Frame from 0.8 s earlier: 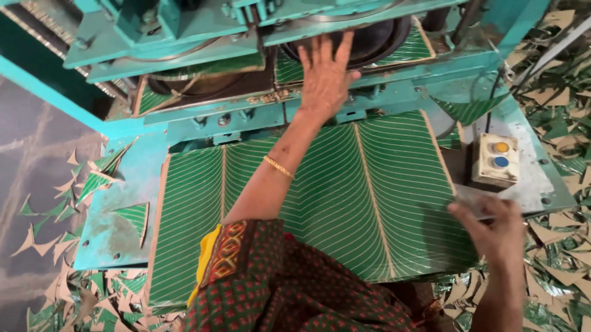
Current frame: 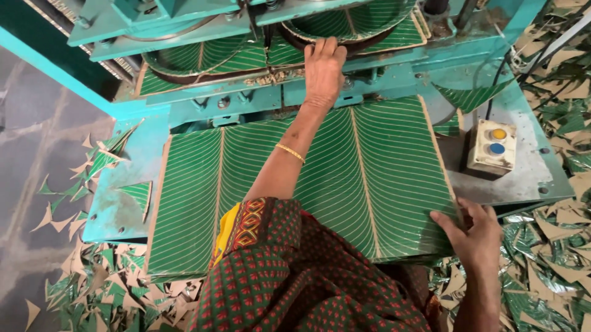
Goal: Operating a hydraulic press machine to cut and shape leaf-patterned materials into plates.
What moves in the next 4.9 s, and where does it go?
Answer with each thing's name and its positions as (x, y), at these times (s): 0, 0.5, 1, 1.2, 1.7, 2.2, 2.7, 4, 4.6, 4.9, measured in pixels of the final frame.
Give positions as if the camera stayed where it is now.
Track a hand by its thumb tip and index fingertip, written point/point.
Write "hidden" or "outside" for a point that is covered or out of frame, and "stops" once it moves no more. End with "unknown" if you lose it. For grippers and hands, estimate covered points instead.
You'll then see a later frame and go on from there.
green leaf-patterned sheet: (303, 189) (303, 189) (317, 198) (330, 188) (321, 195) (317, 198) (316, 189) (286, 67) (278, 65) (279, 63)
large green and brown offcut: (242, 59) (251, 57) (237, 85) (237, 85) (237, 85) (252, 58) (97, 179) hidden (122, 182) (122, 182)
triangular green offcut: (288, 55) (365, 59) (349, 123) (349, 123) (349, 123) (333, 117) (135, 173) hidden hidden hidden
left hand: (335, 66)/(340, 57) (307, 53)/(305, 43) (187, 160)/(177, 152) (173, 203)/(162, 205) (209, 182)/(180, 161) (285, 80)/(290, 71) (108, 208)/(96, 211) (142, 124)/(137, 111) (147, 102)/(144, 98) (150, 98)/(148, 94)
right hand: (433, 216)/(458, 203) (444, 218)/(465, 213) (481, 222)/(488, 225) (480, 219)/(482, 222) (502, 227)/(508, 223) (490, 229)/(494, 223) (496, 224)/(500, 218) (504, 81)/(502, 90) (467, 45)/(474, 42) (465, 43)/(473, 43)

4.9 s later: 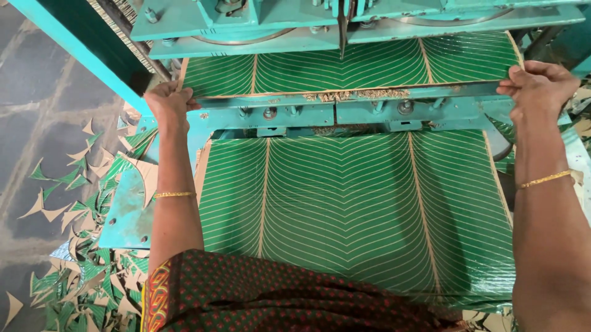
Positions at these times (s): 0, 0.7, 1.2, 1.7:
left hand: (189, 88)/(186, 84) (188, 110)/(171, 104) (238, 201)/(225, 178) (244, 204)/(226, 185)
right hand: (515, 63)/(524, 64) (517, 102)/(534, 91) (537, 188)/(560, 181) (519, 201)/(552, 198)

